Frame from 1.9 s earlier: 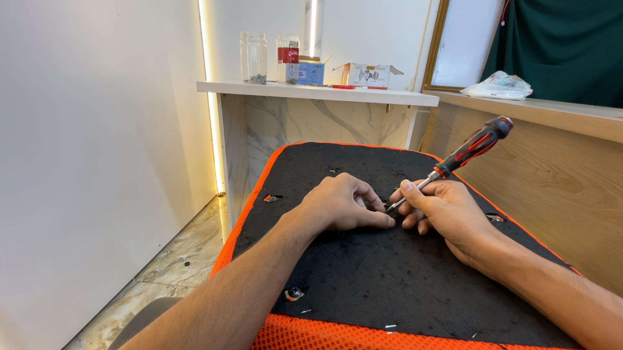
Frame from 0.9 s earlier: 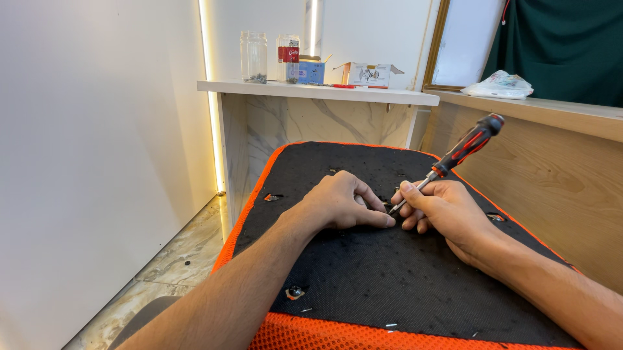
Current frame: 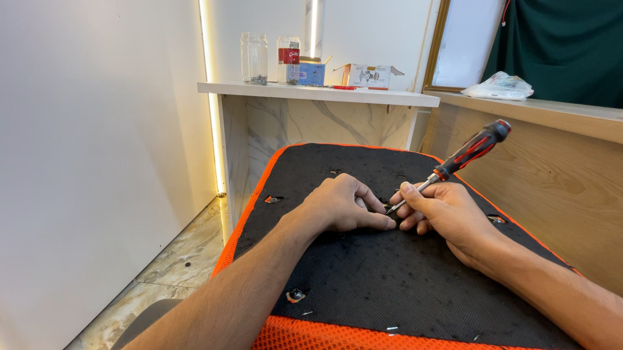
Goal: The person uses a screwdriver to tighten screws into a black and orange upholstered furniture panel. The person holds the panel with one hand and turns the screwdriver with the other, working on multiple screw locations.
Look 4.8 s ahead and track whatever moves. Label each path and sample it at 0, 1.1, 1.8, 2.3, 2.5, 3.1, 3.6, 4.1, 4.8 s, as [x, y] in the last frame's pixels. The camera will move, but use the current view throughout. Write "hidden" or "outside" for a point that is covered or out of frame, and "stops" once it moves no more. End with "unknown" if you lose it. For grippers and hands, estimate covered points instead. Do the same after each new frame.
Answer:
red and black screwdriver: [448, 168] [445, 165] [438, 166] [443, 167] [433, 167] [440, 167] [440, 168] [438, 166] [435, 165]

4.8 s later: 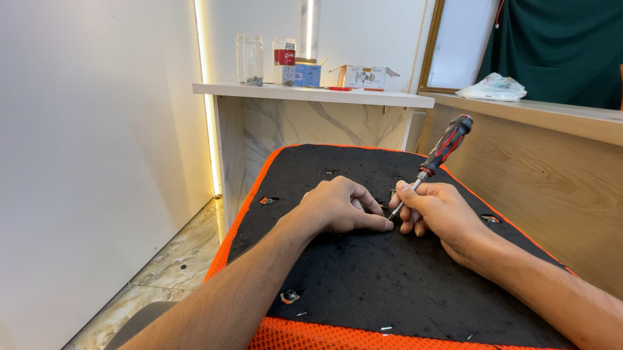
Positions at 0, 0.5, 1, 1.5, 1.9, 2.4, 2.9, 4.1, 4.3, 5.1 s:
red and black screwdriver: [430, 166] [444, 167] [434, 168] [442, 167] [434, 167] [443, 167] [432, 165] [429, 165] [437, 165] [437, 166]

